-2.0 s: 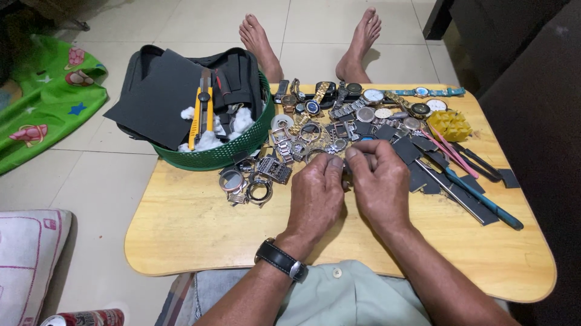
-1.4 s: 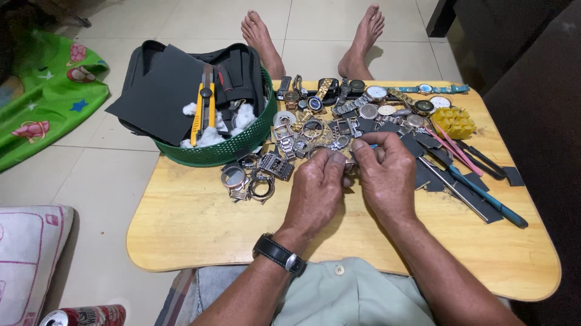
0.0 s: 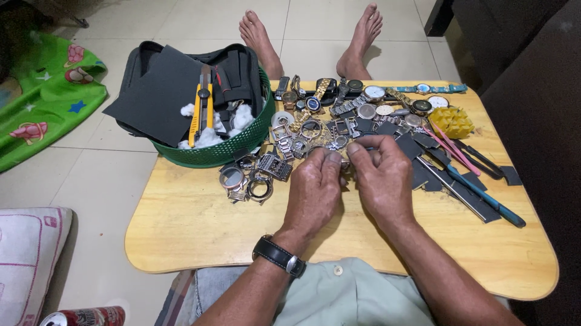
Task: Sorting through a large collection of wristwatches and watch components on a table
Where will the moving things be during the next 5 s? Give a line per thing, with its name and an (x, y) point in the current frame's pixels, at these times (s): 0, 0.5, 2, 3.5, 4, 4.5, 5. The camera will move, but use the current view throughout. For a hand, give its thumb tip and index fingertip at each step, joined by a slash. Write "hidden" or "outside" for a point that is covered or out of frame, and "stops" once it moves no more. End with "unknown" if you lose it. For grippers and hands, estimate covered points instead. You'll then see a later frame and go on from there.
right hand: (355, 146)/(357, 141) (353, 145)/(355, 141) (348, 149)/(347, 147) stops

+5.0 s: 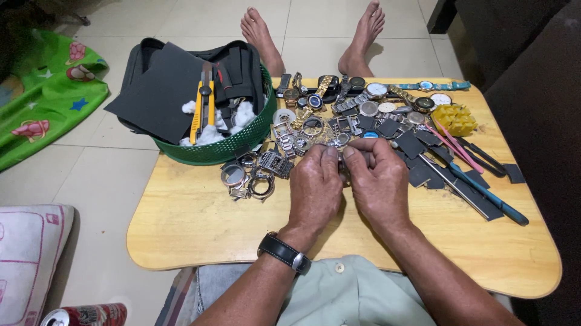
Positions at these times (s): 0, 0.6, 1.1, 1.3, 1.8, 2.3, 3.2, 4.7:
right hand: (350, 149)/(350, 143) (352, 149)/(353, 142) (361, 143)/(364, 136) (348, 147)/(350, 142) (347, 148)/(347, 142) (352, 148)/(355, 140) stops

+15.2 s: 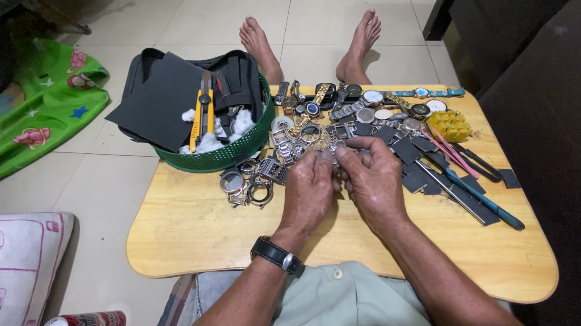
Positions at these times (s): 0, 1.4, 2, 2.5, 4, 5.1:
right hand: (340, 149)/(347, 142) (340, 152)/(346, 146) (344, 152)/(350, 145) (337, 154)/(337, 148) (338, 151)/(343, 146) (342, 148)/(344, 144)

